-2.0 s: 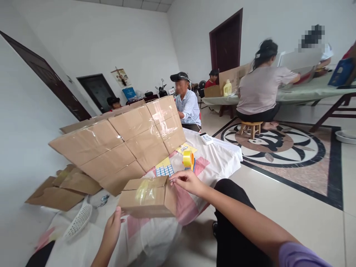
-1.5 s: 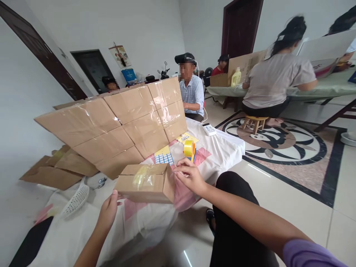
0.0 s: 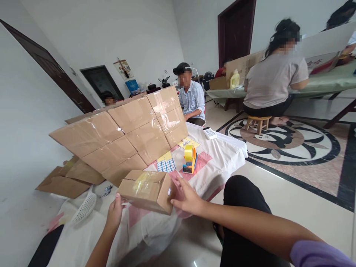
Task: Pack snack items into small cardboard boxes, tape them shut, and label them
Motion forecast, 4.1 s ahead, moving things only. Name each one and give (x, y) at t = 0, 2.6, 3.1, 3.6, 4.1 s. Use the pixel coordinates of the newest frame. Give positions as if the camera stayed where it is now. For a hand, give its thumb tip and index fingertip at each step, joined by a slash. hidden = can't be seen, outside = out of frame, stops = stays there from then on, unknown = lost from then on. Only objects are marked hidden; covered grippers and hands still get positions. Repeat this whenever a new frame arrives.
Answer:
small taped cardboard box: (147, 191) (191, 123) (185, 121) hidden hidden
small white label sticker: (170, 192) hidden (188, 123) hidden hidden
right hand: (171, 204)/(174, 176) (189, 122)/(194, 115) (195, 119)/(194, 122) (142, 190)/(147, 194) (110, 211)/(117, 212)

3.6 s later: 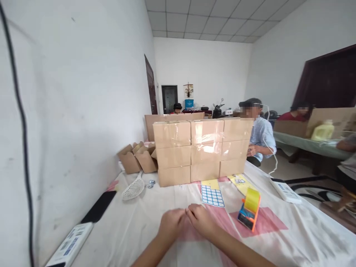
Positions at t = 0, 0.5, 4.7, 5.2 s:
small cardboard box: (147, 159) (147, 159) (180, 210) (183, 219)
red and white snack bag: hidden hidden (183, 192) (189, 202)
left hand: (184, 215)/(188, 220) (135, 170)/(131, 166) (169, 183)/(168, 180) (176, 202)/(174, 198)
right hand: (188, 209)/(192, 218) (152, 208)/(157, 215) (192, 221)/(194, 198) unknown

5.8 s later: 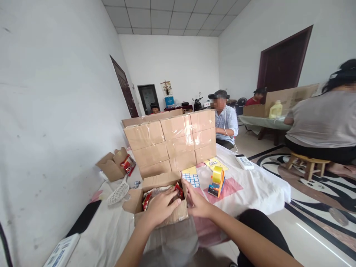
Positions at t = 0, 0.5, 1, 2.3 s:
left hand: (179, 199)/(181, 191) (141, 214)/(144, 198) (144, 198)/(142, 188) (174, 199)/(171, 193)
right hand: (184, 210)/(182, 181) (183, 204)/(176, 190) (183, 181)/(181, 170) unknown

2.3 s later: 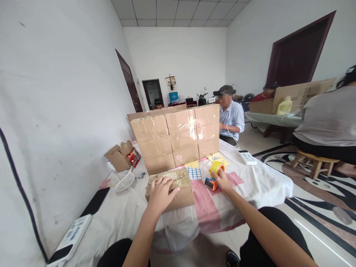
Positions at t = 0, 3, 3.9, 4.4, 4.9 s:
strip of clear yellowish tape: hidden (197, 189) (160, 175) (164, 180) (167, 178)
left hand: (178, 187)/(175, 182) (189, 198)/(187, 194) (148, 178)/(146, 172) (149, 179)/(152, 178) (151, 187)/(155, 181)

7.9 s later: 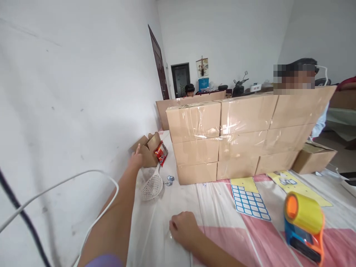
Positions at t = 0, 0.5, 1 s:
small cardboard box: hidden (141, 157) (194, 190)
right hand: (173, 222)/(175, 227) (173, 217)/(173, 218) (230, 206)/(228, 172)

